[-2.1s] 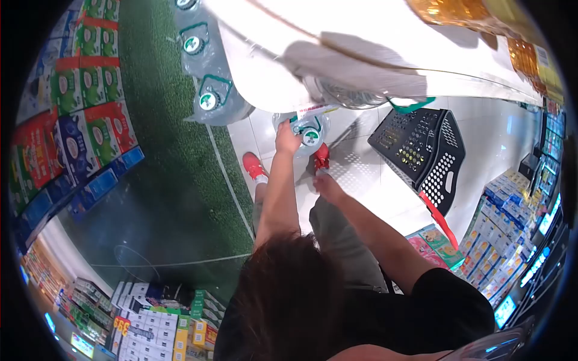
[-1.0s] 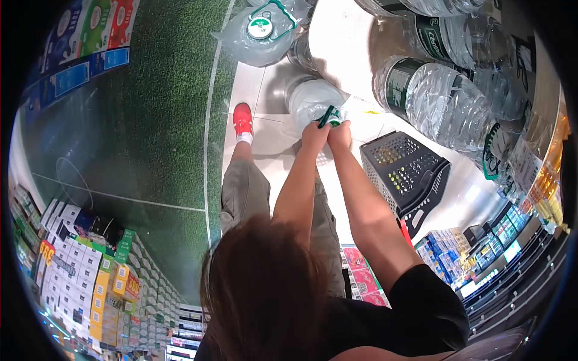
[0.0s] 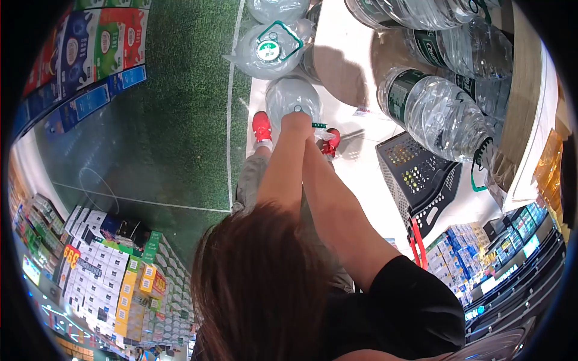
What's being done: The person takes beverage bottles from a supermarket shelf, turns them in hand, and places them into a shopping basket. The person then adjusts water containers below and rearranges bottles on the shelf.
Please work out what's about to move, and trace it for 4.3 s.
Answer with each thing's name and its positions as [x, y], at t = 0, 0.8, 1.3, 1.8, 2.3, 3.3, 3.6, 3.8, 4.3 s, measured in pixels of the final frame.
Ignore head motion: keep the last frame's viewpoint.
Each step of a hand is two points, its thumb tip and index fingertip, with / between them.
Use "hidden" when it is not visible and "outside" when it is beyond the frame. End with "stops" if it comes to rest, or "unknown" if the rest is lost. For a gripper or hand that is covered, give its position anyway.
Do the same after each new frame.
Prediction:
large clear water jug with green handle: [293, 102] [297, 109] [306, 113] stops
left hand: [311, 130]/[303, 126] [289, 108]/[286, 101] [265, 179]/[259, 176] [364, 216]/[356, 207] [476, 259]/[478, 248] unknown
right hand: [291, 122]/[293, 123] [343, 136]/[345, 136] [327, 166]/[328, 160] [415, 214]/[414, 215] [421, 234]/[418, 238] [427, 264]/[427, 262] [432, 264]/[431, 262] [459, 236]/[462, 225] unknown

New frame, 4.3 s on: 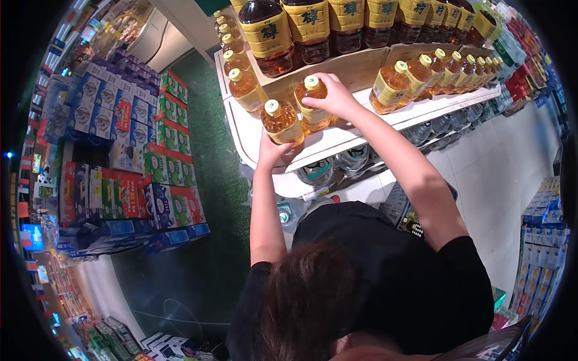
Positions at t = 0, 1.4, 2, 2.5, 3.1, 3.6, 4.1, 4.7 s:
amber tea bottle with yellow label: [283, 124] [270, 133] [267, 131] stops
amber tea bottle with yellow label: [313, 103] [305, 121] [301, 119] [297, 118] stops
left hand: [295, 143]/[278, 120] [282, 154]/[268, 130] [280, 152]/[267, 131] stops
right hand: [307, 100]/[316, 76] [304, 145]/[297, 114] [301, 140]/[295, 120] [299, 140]/[296, 121] [301, 143]/[295, 113] stops

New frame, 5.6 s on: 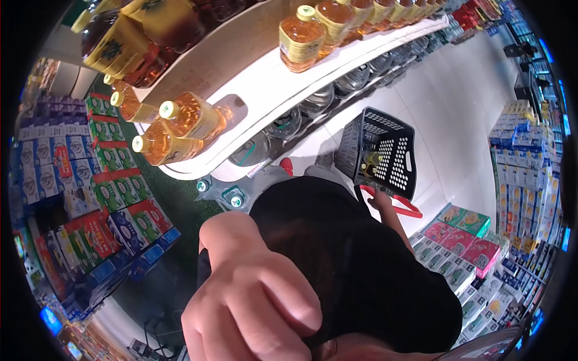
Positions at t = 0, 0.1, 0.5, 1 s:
black shopping basket with red handle: [377, 153] [381, 154] [394, 156] [408, 159]
left hand: outside outside [478, 316]/[448, 328] [381, 163]/[378, 168]
right hand: [370, 199]/[376, 186] [371, 202]/[378, 190] [382, 203]/[388, 205] [386, 204]/[390, 209]

